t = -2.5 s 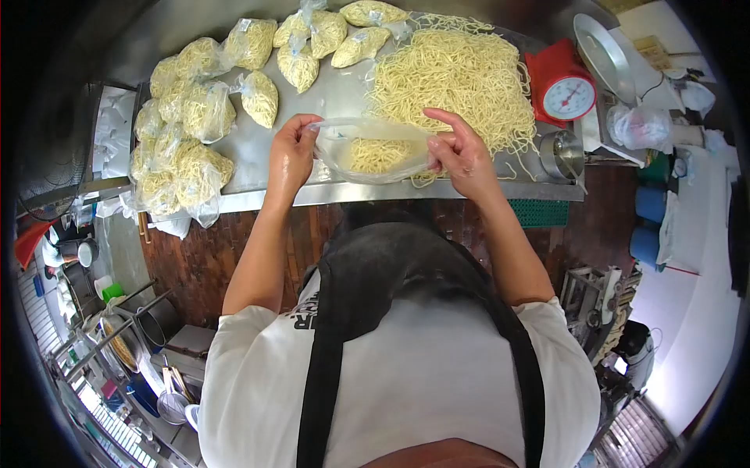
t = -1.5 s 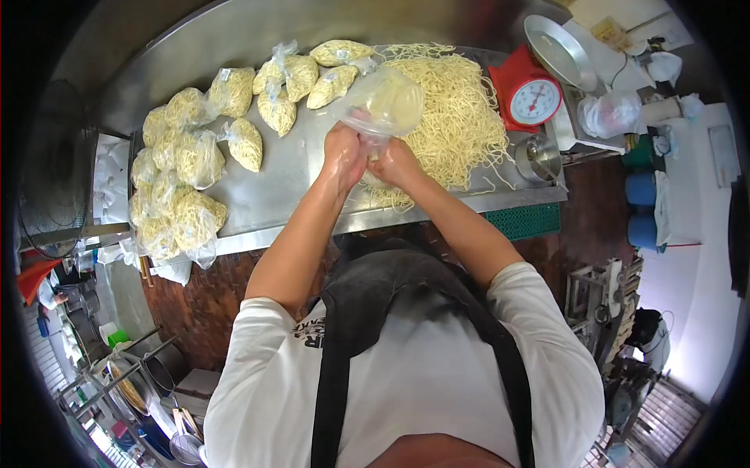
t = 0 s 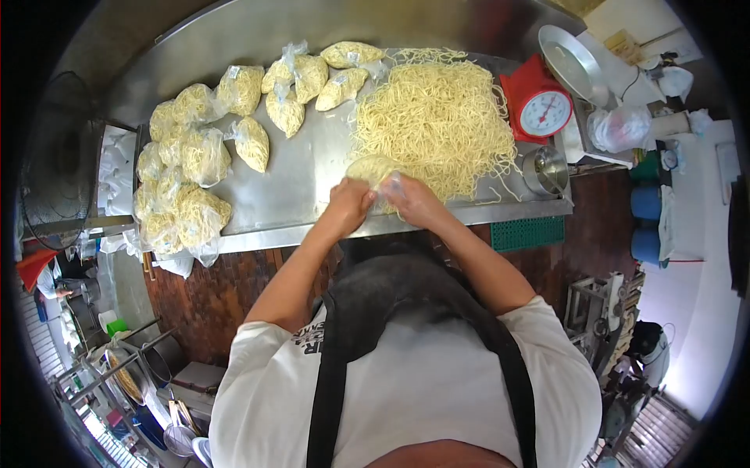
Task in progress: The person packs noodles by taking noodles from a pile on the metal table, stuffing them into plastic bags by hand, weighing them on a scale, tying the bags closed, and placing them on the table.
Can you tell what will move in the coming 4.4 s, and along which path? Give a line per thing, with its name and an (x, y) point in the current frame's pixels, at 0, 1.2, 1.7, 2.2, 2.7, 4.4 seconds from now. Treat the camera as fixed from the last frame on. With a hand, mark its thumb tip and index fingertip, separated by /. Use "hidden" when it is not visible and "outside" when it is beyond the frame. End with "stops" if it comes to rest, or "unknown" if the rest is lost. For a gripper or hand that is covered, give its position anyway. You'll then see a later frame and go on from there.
clear plastic bag of noodles: (373, 174) (369, 203) (374, 194) (582, 64) (589, 75) hidden
left hand: (370, 196)/(367, 198) (357, 190)/(354, 173) (375, 197)/(378, 187) (582, 47)/(578, 40) (596, 68)/(585, 53) unknown
right hand: (387, 188)/(388, 185) (367, 198)/(357, 186) (376, 190)/(377, 182) (629, 136)/(638, 132) (648, 141)/(656, 133) unknown

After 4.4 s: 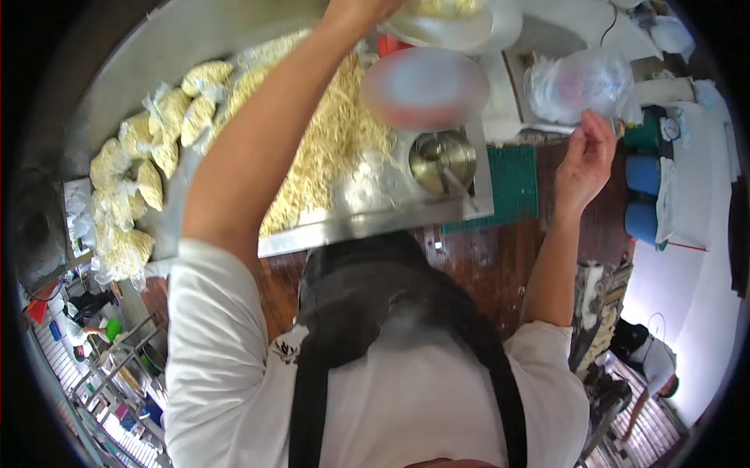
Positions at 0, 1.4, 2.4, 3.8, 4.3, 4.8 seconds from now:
clear plastic bag of noodles: hidden (313, 235) (315, 239) (311, 236) (308, 232) (283, 243)

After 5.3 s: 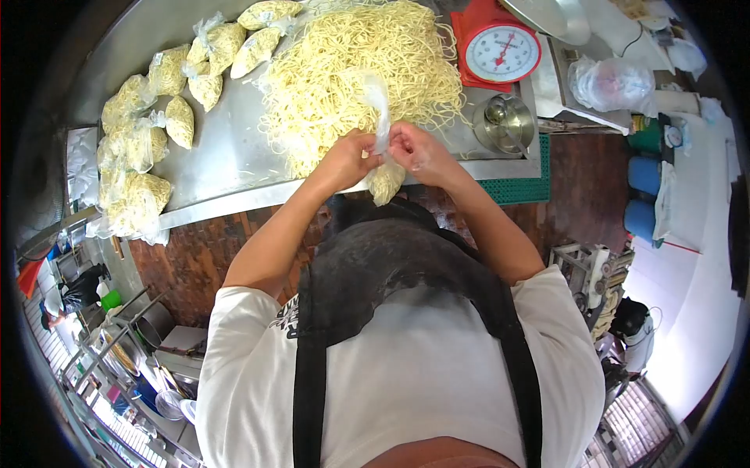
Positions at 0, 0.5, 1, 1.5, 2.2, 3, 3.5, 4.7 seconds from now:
clear plastic bag of noodles: (383, 171) (323, 156) (252, 170) (235, 171) (250, 185) (218, 119) (240, 154) (219, 168)
handful of yellow noodles: hidden hidden hidden hidden (281, 72) (174, 57) hidden hidden
left hand: (381, 163)/(376, 150) (307, 147)/(303, 138) (243, 176)/(246, 171) (207, 165)/(221, 162) (218, 211)/(215, 212) (186, 111)/(188, 116) (208, 131)/(214, 131) (215, 163)/(214, 144)
right hand: (390, 150)/(390, 137) (344, 157)/(340, 146) (265, 170)/(259, 165) (253, 158)/(235, 159) (278, 77)/(268, 70) (157, 60)/(163, 46) (241, 141)/(234, 143) (339, 22)/(339, 9)

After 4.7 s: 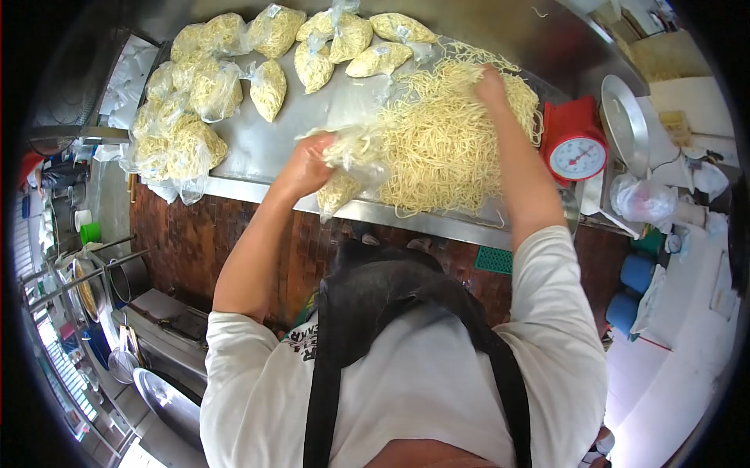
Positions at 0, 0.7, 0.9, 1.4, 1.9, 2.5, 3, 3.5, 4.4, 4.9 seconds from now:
clear plastic bag of noodles: (347, 167) (345, 156) (344, 159) (352, 158) (361, 162) (375, 166) (696, 160) (654, 160) (689, 217) (433, 188)
left hand: (344, 160)/(351, 140) (356, 183)/(335, 161) (318, 153)/(322, 146) (320, 135)/(330, 143) (349, 171)/(353, 166) (319, 156)/(325, 148) (672, 91)/(664, 90) (666, 117)/(654, 104) (725, 183)/(721, 182) (442, 207)/(444, 174)
right hand: (476, 78)/(479, 66) (361, 174)/(352, 157) (371, 161)/(369, 156) (383, 153)/(374, 137) (428, 136)/(428, 138) (441, 145)/(426, 138) unknown

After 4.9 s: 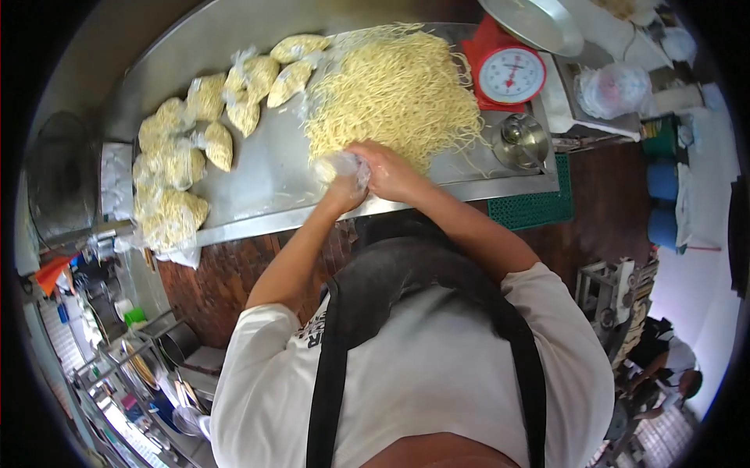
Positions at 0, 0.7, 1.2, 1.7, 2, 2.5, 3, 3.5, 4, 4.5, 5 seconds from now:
clear plastic bag of noodles: (340, 168) (376, 128) (344, 146) (359, 158) (362, 186) (366, 196) (360, 196) (352, 196) (247, 86) (263, 56) (263, 56)
clear plastic bag with blue print: hidden hidden hidden hidden hidden hidden hidden hidden hidden (631, 84) (545, 73)
left hand: (367, 182)/(360, 152) (326, 166)/(309, 136) (272, 132)/(272, 128) (325, 181)/(327, 184) (322, 183)/(327, 173) (314, 186)/(309, 167) (319, 185)/(318, 173) (323, 185)/(325, 175) (224, 68)/(209, 60) (388, 130)/(379, 108) (376, 86)/(408, 102)
right hand: (359, 170)/(352, 143) (323, 157)/(315, 137) (314, 154)/(308, 140) (335, 178)/(334, 172) (323, 167)/(321, 157) (328, 186)/(321, 175) (328, 193)/(322, 178) (317, 185)/(320, 179) (548, 61)/(550, 56) (653, 94)/(656, 91) (554, 110)/(553, 108)

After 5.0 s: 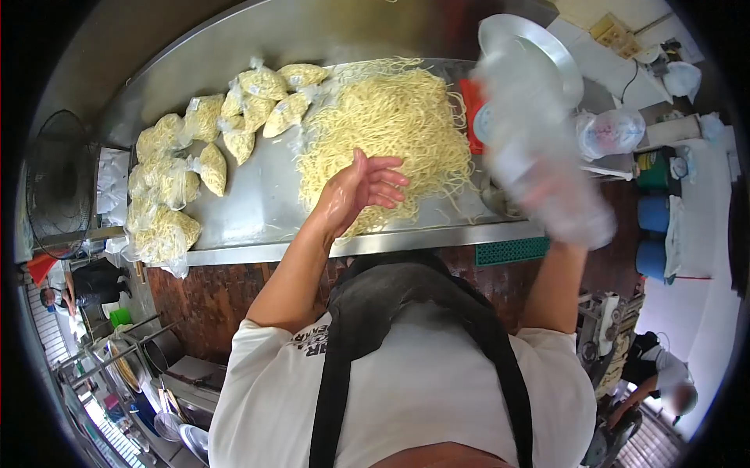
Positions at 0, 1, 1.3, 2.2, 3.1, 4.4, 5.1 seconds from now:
clear plastic bag with blue print: (537, 146) (234, 225) (241, 150) (271, 167) (296, 181) (260, 189) (257, 184)
handful of yellow noodles: hidden (307, 140) (232, 79) (287, 186) (285, 179) hidden hidden
handful of yellow noodles: hidden hidden hidden hidden hidden (330, 133) (263, 183)
left hand: (364, 151)/(396, 164) (194, 215)/(202, 213) (201, 142)/(204, 144) (264, 193)/(259, 190) (304, 186)/(305, 169) (266, 209)/(258, 190) (272, 197)/(270, 196)
right hand: (540, 186)/(539, 184) (310, 150)/(306, 130) (229, 70)/(222, 37) (313, 188)/(297, 169) (308, 184)/(304, 171) (325, 146)/(328, 141) (259, 177)/(258, 180)

